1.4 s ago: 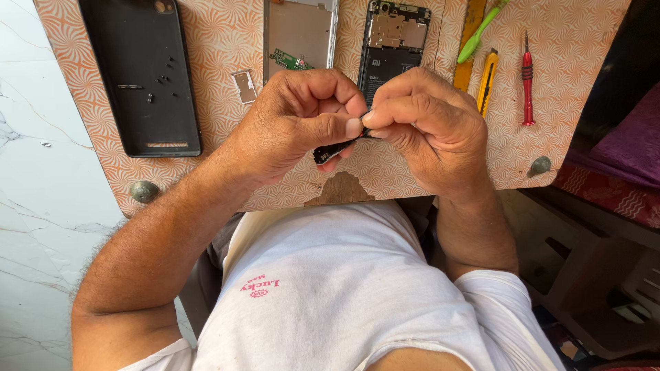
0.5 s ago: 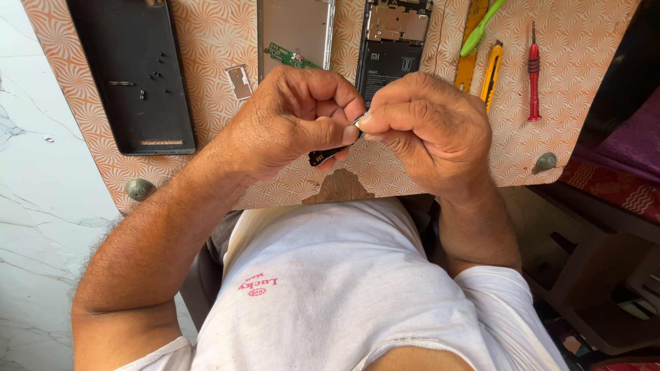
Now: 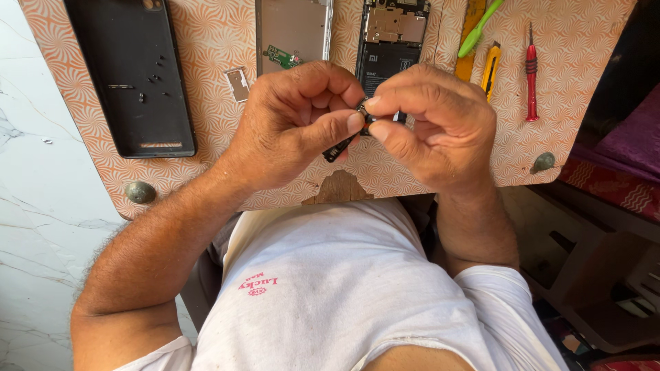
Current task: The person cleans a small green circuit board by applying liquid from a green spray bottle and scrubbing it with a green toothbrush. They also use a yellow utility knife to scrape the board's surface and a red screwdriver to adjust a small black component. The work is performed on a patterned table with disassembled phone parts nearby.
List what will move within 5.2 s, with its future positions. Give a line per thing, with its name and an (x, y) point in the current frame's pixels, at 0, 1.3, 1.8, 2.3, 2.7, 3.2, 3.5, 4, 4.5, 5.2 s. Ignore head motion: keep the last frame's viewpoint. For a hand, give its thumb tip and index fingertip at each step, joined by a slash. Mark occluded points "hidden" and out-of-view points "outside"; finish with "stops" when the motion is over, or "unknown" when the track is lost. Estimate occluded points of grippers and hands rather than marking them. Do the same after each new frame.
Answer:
small black phone speaker module: (357, 132) (362, 130) (359, 127) (359, 129) (358, 133) (352, 114) (356, 99) (362, 106) (360, 107) (363, 112)
left hand: (358, 117)/(363, 105) (353, 135)/(358, 126) (354, 136)/(355, 129) (347, 128)/(354, 122) (353, 122)/(359, 119) (329, 76)/(365, 97) (352, 108)/(358, 95) (360, 109)/(365, 100) (363, 112)/(363, 101) (363, 117)/(365, 106)
right hand: (374, 123)/(380, 103) (370, 125)/(374, 117) (364, 127)/(372, 116) (366, 126)/(371, 115) (370, 129)/(373, 110) (372, 118)/(381, 108) (376, 106)/(389, 94) (375, 112)/(386, 101) (370, 111)/(384, 106) (371, 115)/(386, 107)

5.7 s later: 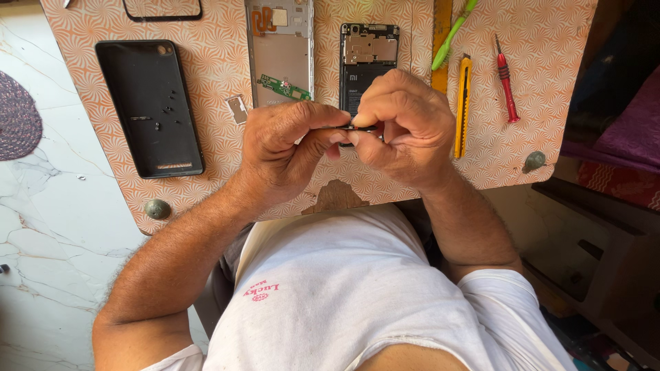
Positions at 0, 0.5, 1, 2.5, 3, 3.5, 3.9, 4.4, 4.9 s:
small black phone speaker module: (346, 128) (344, 116) (343, 114) (315, 161) stops
small green circuit board: (284, 88) (284, 88) (284, 88) (284, 88) (287, 82) (343, 66) (357, 68) (350, 78) (347, 93)
left hand: (343, 133)/(345, 122) (342, 131)/(340, 103) (338, 125)/(339, 107) (240, 109)/(221, 67) (249, 98)/(222, 58) (334, 98)/(331, 51) (340, 99)/(343, 46) (342, 99)/(345, 48) (340, 104)/(343, 68)
right hand: (352, 129)/(361, 122) (354, 123)/(370, 111) (356, 123)/(368, 107) (319, 122)/(324, 119) (304, 94)/(310, 88) (362, 97)/(365, 80) (372, 100)/(375, 86) (373, 105)/(375, 86) (371, 107)/(374, 90)

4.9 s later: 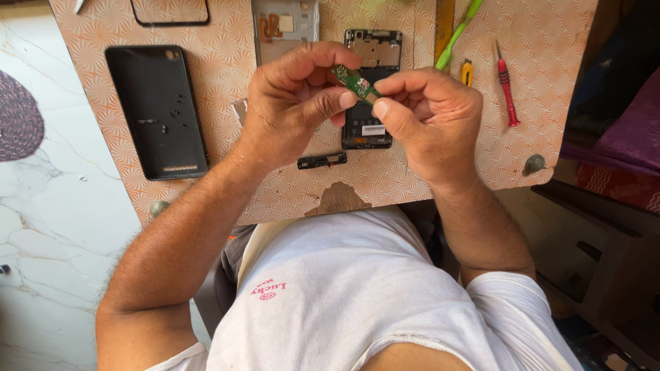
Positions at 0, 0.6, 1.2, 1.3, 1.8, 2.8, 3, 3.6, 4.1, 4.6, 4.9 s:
small black phone speaker module: (322, 161) (318, 155) (366, 108) (365, 99) (369, 93) (380, 91) (380, 89) (384, 77) (388, 76) (385, 81) (383, 79)
small green circuit board: (357, 85) (305, 73) (291, 59) (286, 55) stops
left hand: (349, 96)/(353, 61) (288, 60)/(287, 71) (335, 92)/(340, 70) (347, 99)/(352, 79) (343, 94)/(353, 81) (350, 85)/(360, 65) (348, 82)/(358, 63) (343, 73)/(358, 66) (346, 73)/(362, 72) (349, 79)/(358, 66) (358, 88)/(361, 69)
right hand: (380, 100)/(383, 83) (336, 162)/(334, 147) (378, 120)/(389, 104) (383, 117)/(393, 100) (380, 105)/(384, 104) (396, 101)/(407, 90) (399, 100)/(407, 88) (431, 81)/(422, 75) (441, 69)/(430, 72) (418, 89)/(419, 68) (408, 85)/(416, 69)

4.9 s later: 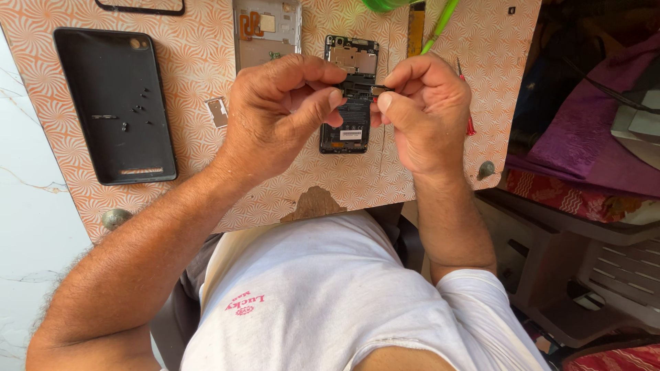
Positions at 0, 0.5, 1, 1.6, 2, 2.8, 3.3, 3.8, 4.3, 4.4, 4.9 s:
small black phone speaker module: (362, 89) (360, 92) (348, 92) (333, 87) (323, 96) (323, 97) (323, 98) (324, 99) stops
red screwdriver: (467, 108) (467, 108) (467, 108) (467, 108) (467, 92) (410, 121) (401, 105) stops
left hand: (338, 96)/(342, 77) (338, 100)/(343, 82) (331, 92)/(334, 61) (330, 100)/(334, 64) (314, 100)/(320, 70) (316, 101)/(320, 75) (316, 104)/(321, 78) stops
right hand: (385, 96)/(392, 81) (384, 96)/(391, 84) (372, 109)/(377, 94) (356, 124)/(364, 101) (467, 89)/(478, 84) (379, 139)/(368, 117) (372, 114)/(378, 94) (368, 114)/(375, 95) (370, 115)/(374, 99) stops

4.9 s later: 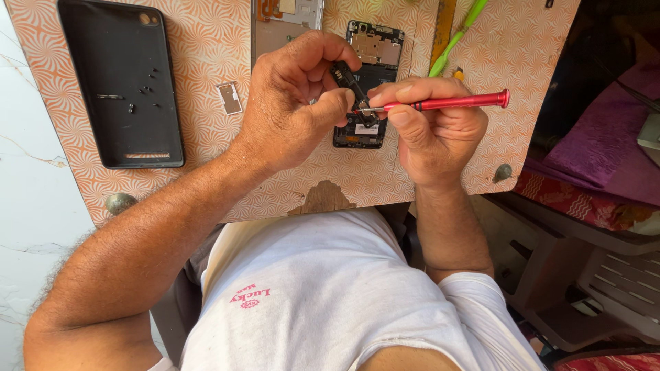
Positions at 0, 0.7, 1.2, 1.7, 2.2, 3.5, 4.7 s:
small black phone speaker module: (354, 91) (352, 89) (357, 86) (383, 92) (383, 94) (349, 87) (363, 99)
red screwdriver: (433, 104) (467, 105) (434, 142) (449, 151) (450, 155) (478, 115) (478, 115)
left hand: (345, 98)/(352, 71) (345, 94)/(351, 68) (351, 92)/(351, 66) (343, 73)/(367, 64) (362, 101)/(372, 65) (332, 89)/(341, 66) (341, 110)/(342, 83)
right hand: (397, 111)/(403, 94) (438, 111)/(437, 92) (372, 121)/(394, 94) (400, 112)/(422, 98) (402, 122)/(424, 101) (433, 216)/(433, 206) (401, 253)/(423, 221)

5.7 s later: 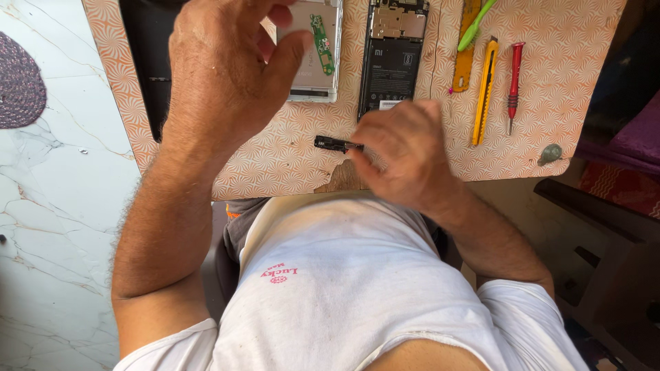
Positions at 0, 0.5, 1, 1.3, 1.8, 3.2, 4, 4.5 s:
small green circuit board: (322, 44) (322, 44) (335, 59) (366, 59) (395, 56) (351, 14) (360, 9) (365, 16)
green spray bottle: outside outside outside outside outside outside outside (487, 117)
left hand: (296, 35)/(287, 7) (304, 78)/(287, 12) (302, 78)/(294, 24) (328, 51)/(329, 30) (370, 70)/(385, 48) (352, 27)/(357, 7) (345, 22)/(349, 4) (351, 28)/(350, 12)
right hand: (354, 144)/(359, 134) (331, 80)/(320, 22) (333, 59)/(339, 36) (381, 46)/(384, 23) (422, 51)/(426, 36) outside outside (469, 166)/(491, 38)

